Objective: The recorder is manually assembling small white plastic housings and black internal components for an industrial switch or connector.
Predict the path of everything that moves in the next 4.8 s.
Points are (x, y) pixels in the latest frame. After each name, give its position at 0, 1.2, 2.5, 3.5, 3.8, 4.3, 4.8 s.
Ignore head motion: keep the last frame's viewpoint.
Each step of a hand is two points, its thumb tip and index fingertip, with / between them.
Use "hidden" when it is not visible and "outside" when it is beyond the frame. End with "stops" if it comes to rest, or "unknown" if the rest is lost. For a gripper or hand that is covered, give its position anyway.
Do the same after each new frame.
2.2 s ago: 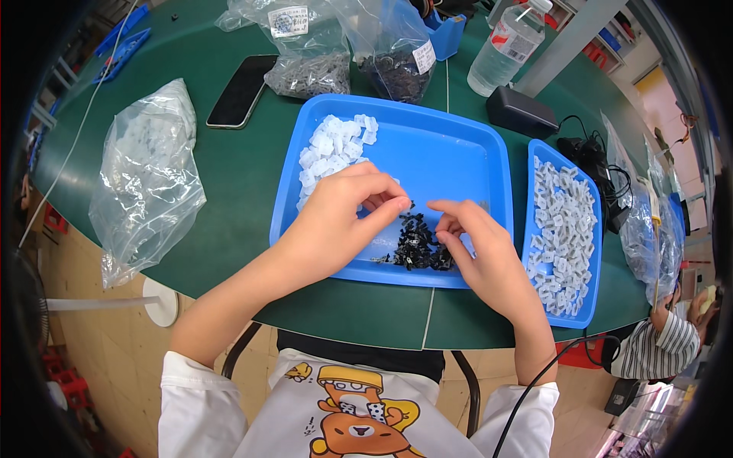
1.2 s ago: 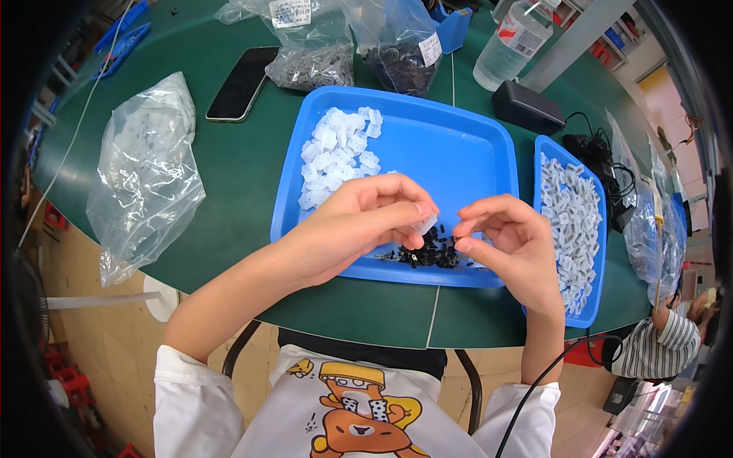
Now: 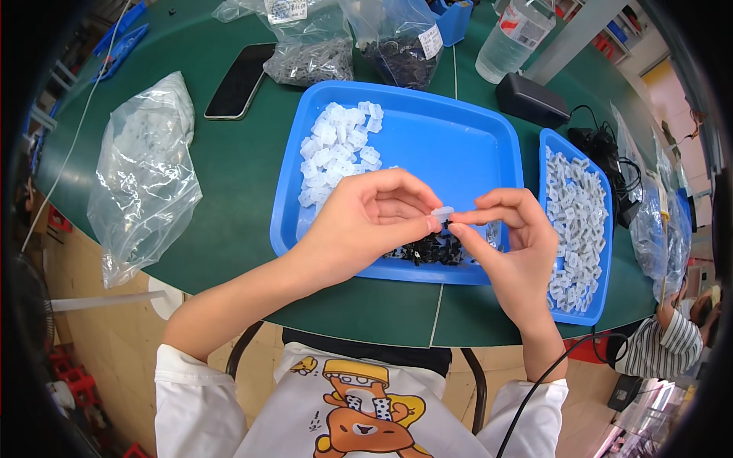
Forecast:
translucent white plastic housing: (442, 214) (438, 215) (440, 220) (438, 225) (436, 231) (429, 227) (419, 196)
left hand: (431, 224)/(433, 207) (431, 229)/(441, 206) (430, 231)/(442, 214) (438, 235)/(439, 219) (433, 241)/(431, 227) (425, 238)/(428, 223) (418, 201)/(427, 196)
right hand: (458, 228)/(480, 202) (452, 226)/(458, 213) (441, 230)/(450, 215) (438, 238)/(448, 224) (435, 240)/(445, 227) (436, 239)/(439, 223) (515, 200)/(511, 190)

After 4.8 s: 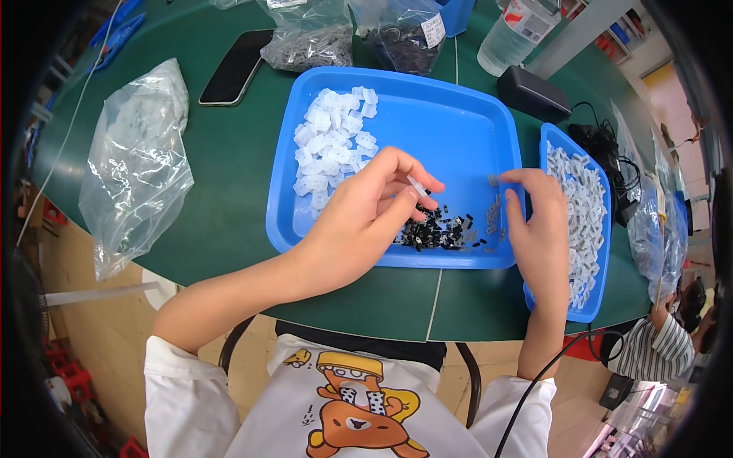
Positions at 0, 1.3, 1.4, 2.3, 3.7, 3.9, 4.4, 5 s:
translucent white plastic housing: (417, 185) (422, 186) (423, 188) (448, 221) (448, 234) (447, 236) (446, 241) (443, 235)
small black insert: hidden (423, 187) (424, 189) (448, 223) (447, 234) (445, 235) (445, 241) (443, 235)
tiny metal contact plate: hidden hidden hidden (465, 227) (460, 239) (458, 241) (453, 243) hidden
left hand: (416, 190)/(425, 186) (429, 205)/(430, 177) (429, 208)/(432, 178) (435, 248)/(452, 208) (431, 258)/(449, 223) (428, 258)/(446, 223) (429, 262)/(444, 231) (436, 257)/(445, 222)
right hand: (515, 193)/(511, 183) (492, 199)/(494, 188) (490, 200)/(492, 189) (468, 228)/(477, 216) (468, 245)/(469, 219) (466, 245)/(466, 221) (460, 247)/(460, 228) (454, 241)/(455, 226)

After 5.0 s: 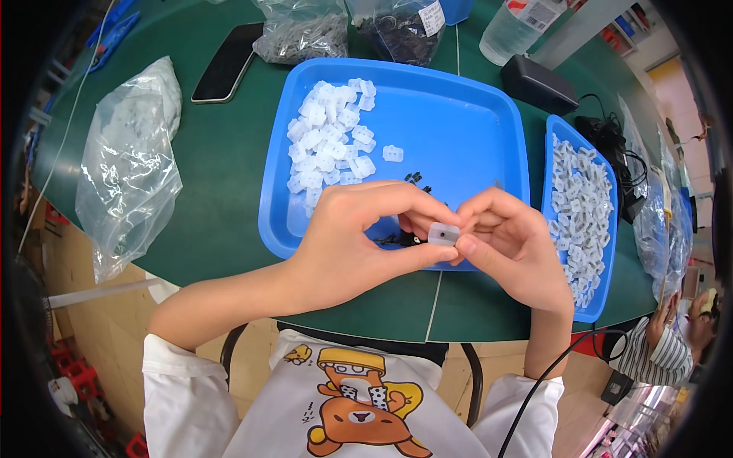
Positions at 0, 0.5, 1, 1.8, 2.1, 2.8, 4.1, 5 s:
translucent white plastic housing: (443, 235) (501, 177) hidden hidden hidden hidden hidden hidden
left hand: (435, 257)/(445, 221) (374, 178)/(385, 156) (366, 168)/(373, 158) (377, 169)/(384, 159) (377, 172)/(377, 168) (382, 176)/(376, 172) (393, 186)/(404, 169) (379, 177)/(391, 152)
right hand: (454, 241)/(456, 225) (507, 180)/(514, 182) (551, 195)/(561, 180) (560, 234)/(574, 211) (565, 240)/(568, 213) (588, 194)/(585, 171) (473, 162)/(468, 153) (450, 188)/(451, 182)

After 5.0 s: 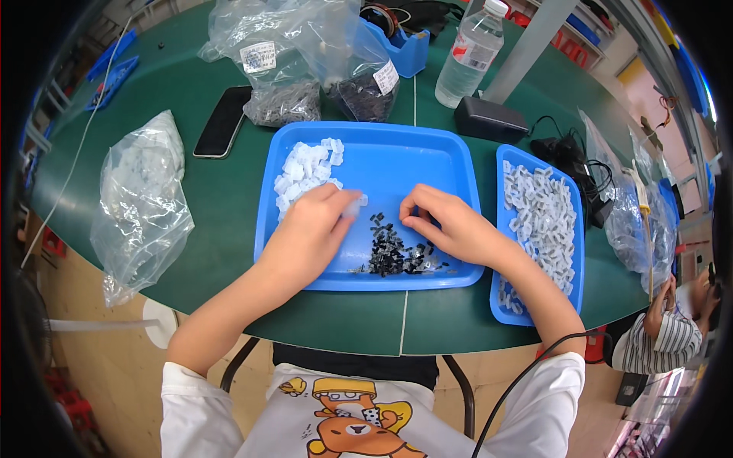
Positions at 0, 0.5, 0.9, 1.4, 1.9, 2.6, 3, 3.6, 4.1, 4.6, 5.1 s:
left hand: (350, 219)/(358, 198) (320, 189)/(330, 168) (350, 193)/(347, 176) (343, 181)/(338, 171) (363, 183)/(363, 181) (386, 189)/(397, 182) (386, 195)/(396, 189) (386, 201)/(397, 189) (392, 209)/(400, 192) (389, 212)/(402, 197) (388, 199)/(399, 190)
right hand: (410, 223)/(411, 217) (407, 216)/(406, 211) (402, 212)/(403, 208) (403, 217)/(403, 210) (402, 219)/(397, 211) (409, 206)/(406, 193) (412, 208)/(410, 201) (413, 210)/(409, 200) (417, 217)/(409, 208) (420, 226)/(403, 207) (420, 218)/(401, 202)

